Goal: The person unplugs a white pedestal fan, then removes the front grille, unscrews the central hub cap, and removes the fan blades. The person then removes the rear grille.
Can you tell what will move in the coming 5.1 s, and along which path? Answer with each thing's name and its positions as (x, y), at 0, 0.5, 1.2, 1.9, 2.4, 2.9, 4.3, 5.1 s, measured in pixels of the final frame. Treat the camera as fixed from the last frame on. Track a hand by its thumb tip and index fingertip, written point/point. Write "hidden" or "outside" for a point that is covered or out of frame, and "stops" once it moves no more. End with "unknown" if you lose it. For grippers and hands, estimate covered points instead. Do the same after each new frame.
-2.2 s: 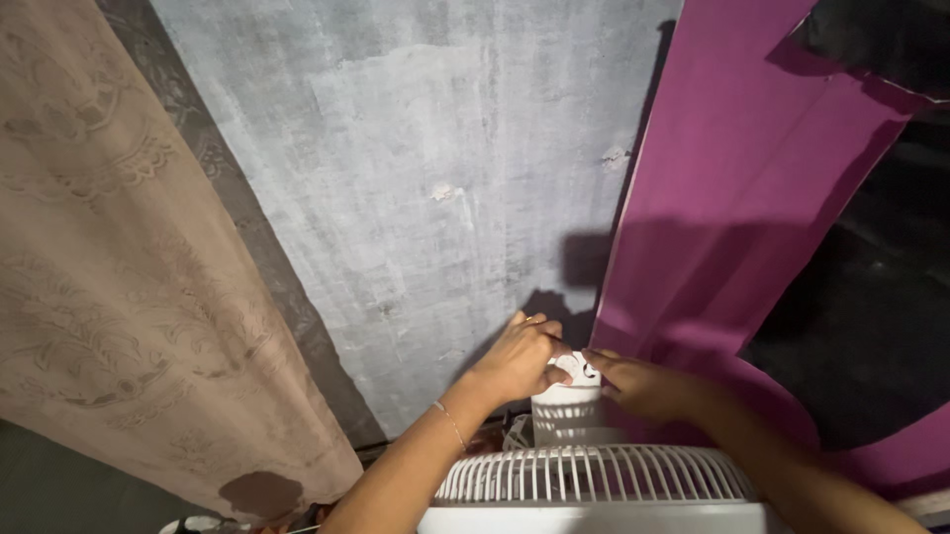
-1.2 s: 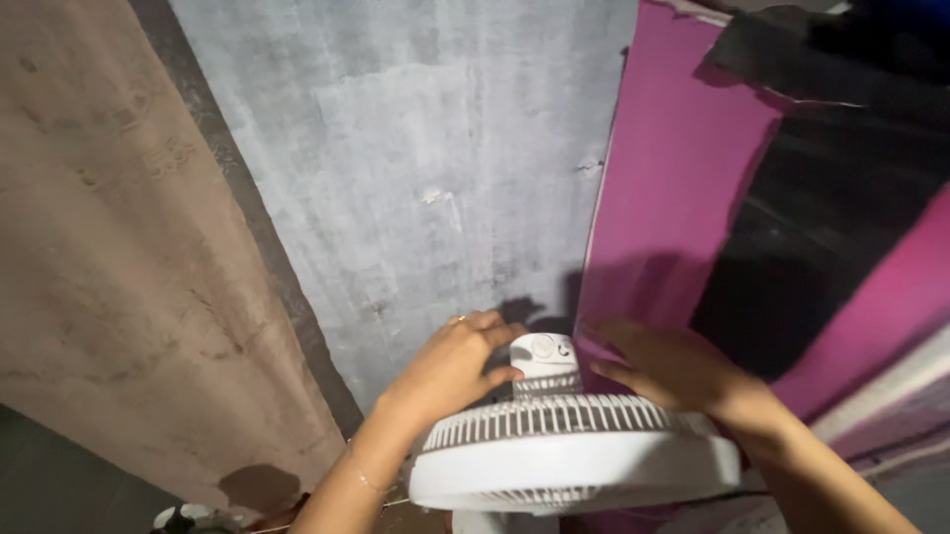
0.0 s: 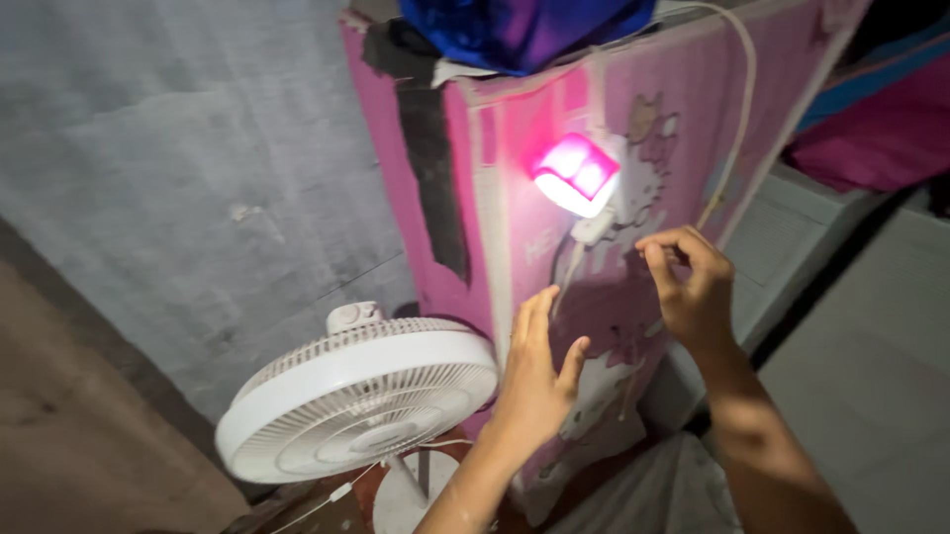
white fan plug with cord: (591, 230) (591, 230) (618, 252) (619, 249) (621, 247) (624, 249) (609, 331) (540, 432)
left hand: (584, 340)/(551, 286) (613, 301)/(558, 262) (615, 258)/(583, 240) (612, 266)/(591, 244) (612, 266)/(591, 240) (612, 265)/(593, 240) (597, 352)/(586, 313) (550, 440)/(534, 419)
right hand: (653, 241)/(646, 244) (650, 210)/(624, 205) (631, 198)/(609, 207) (616, 198)/(606, 203) (617, 191)/(603, 205) (617, 187)/(602, 205) (629, 189)/(611, 193) (605, 347)/(603, 332)

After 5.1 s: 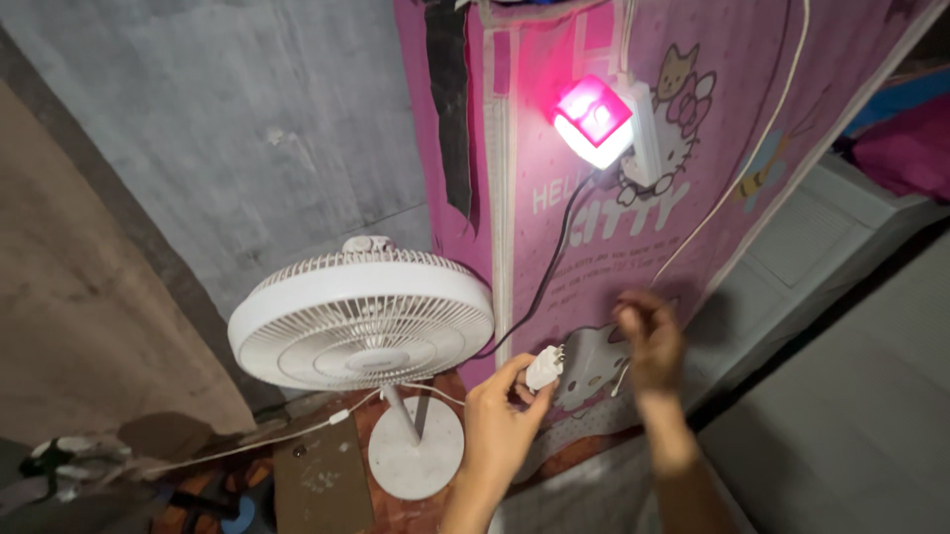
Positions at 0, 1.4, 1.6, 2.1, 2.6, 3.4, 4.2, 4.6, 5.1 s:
white fan plug with cord: (545, 368) (512, 451) (524, 462) (502, 468) (465, 484) (440, 502) (439, 506) (430, 513) (411, 527)
left hand: (552, 385)/(541, 364) (456, 512)/(451, 496) (449, 527)/(448, 518) (438, 528)/(438, 525) (415, 528)/(418, 526) (415, 524)/(413, 523) (417, 528)/(415, 528) (422, 526)/(421, 521) (395, 493)/(389, 476)
right hand: (625, 313)/(626, 298) (497, 475)/(485, 478) (507, 492)/(495, 493) (489, 500)/(483, 504) (453, 506)/(450, 512) (435, 506)/(434, 510) (435, 508)/(435, 526) (437, 508)/(438, 518) (418, 470)/(414, 464)

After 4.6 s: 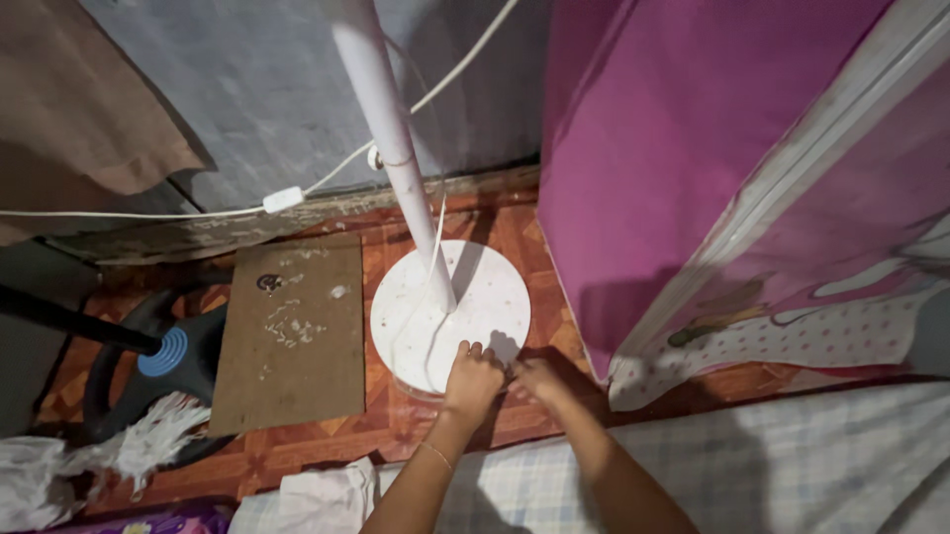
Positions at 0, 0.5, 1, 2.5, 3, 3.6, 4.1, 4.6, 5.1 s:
left hand: (488, 377)/(488, 371) (452, 300)/(445, 264) outside unknown
right hand: (511, 360)/(509, 374) (499, 283)/(492, 276) outside unknown

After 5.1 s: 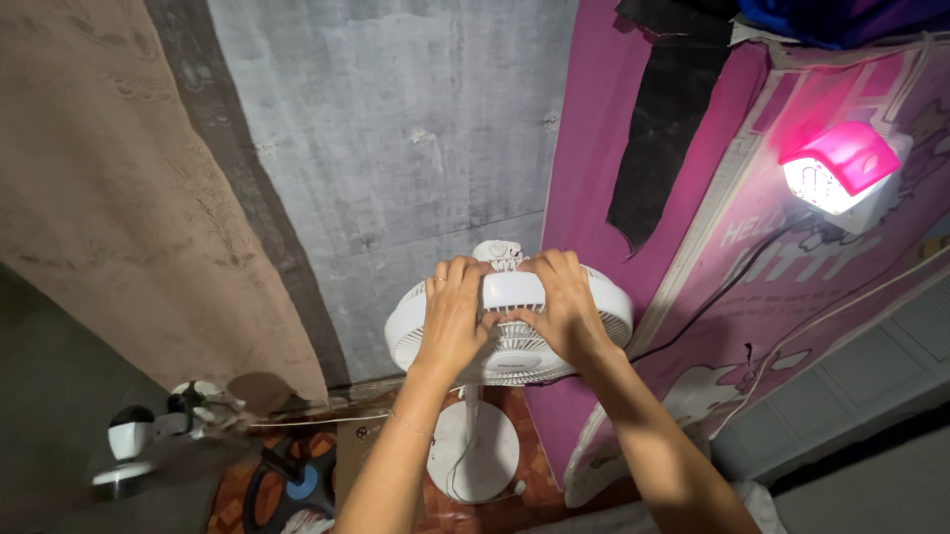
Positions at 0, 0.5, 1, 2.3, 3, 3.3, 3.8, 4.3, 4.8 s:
white front fan grille: (509, 331) (515, 333) (514, 333) (501, 324) (497, 330) (473, 335) stops
left hand: (498, 317)/(490, 269) (506, 329)/(496, 283) (499, 329)/(483, 284) (466, 321)/(452, 269) (409, 342)/(377, 309) (383, 360)/(347, 333) (382, 357)/(347, 333) (393, 361)/(352, 339) (388, 364)/(342, 342)
right hand: (511, 316)/(520, 268) (519, 328)/(530, 278) (603, 345)/(627, 304) (580, 350)/(630, 322) (589, 352)/(629, 318) (567, 343)/(592, 308) (570, 335)/(597, 298) (571, 325)/(587, 288) (566, 332)/(586, 295)

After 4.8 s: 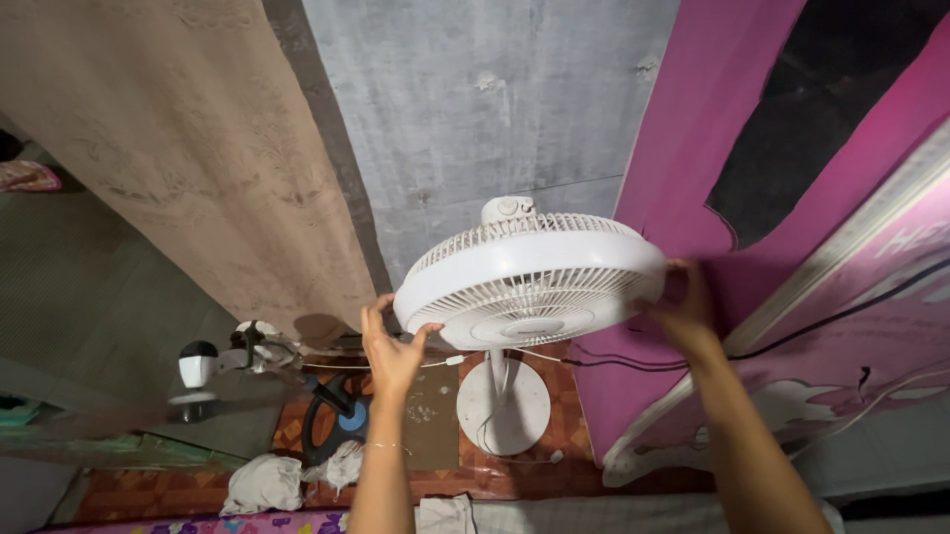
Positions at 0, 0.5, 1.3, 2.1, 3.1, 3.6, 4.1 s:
left hand: (438, 324)/(391, 297) (446, 329)/(398, 307) (544, 287)/(524, 219) (556, 268)/(575, 215) (589, 280)/(583, 220) (591, 255)/(587, 209) (566, 276)/(536, 224)
right hand: (634, 305)/(664, 266) (622, 302)/(668, 257) (617, 304)/(674, 257) (595, 286)/(636, 228) (610, 307)/(651, 271) (608, 306)/(654, 277) (609, 299)/(660, 248)

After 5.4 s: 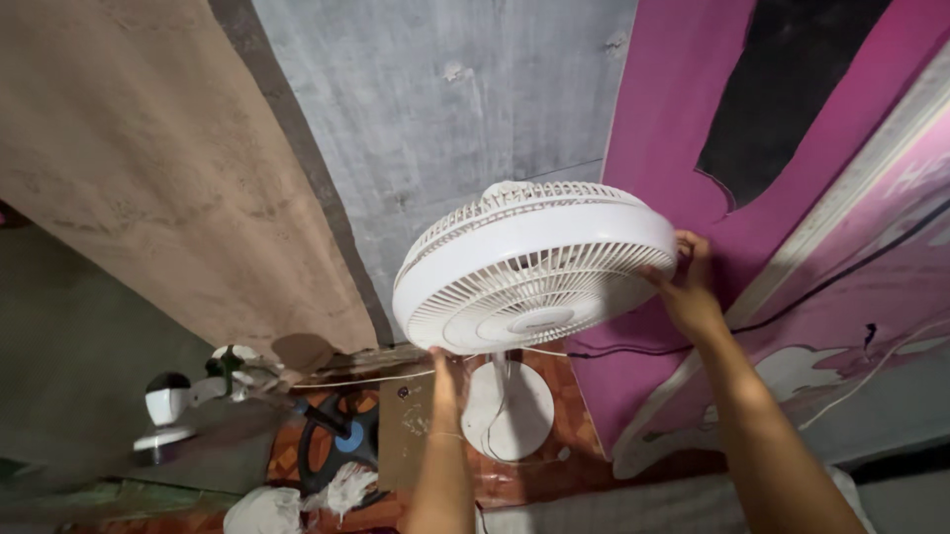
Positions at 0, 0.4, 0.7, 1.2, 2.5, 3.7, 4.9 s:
white front fan grille: (534, 282) (538, 278) (532, 287) (532, 289) (527, 271) (502, 287) (501, 300)
left hand: (434, 345)/(455, 324) (436, 355)/(465, 332) (427, 366)/(470, 336) (439, 364)/(469, 338) (465, 368)/(484, 347) (458, 366)/(406, 358) (422, 351)/(369, 330)
right hand: (643, 268)/(678, 235) (644, 260)/(681, 228) (649, 258)/(674, 236) (684, 277)/(658, 265) (598, 328)/(576, 323) (633, 305)/(620, 293) (623, 303)/(612, 306)

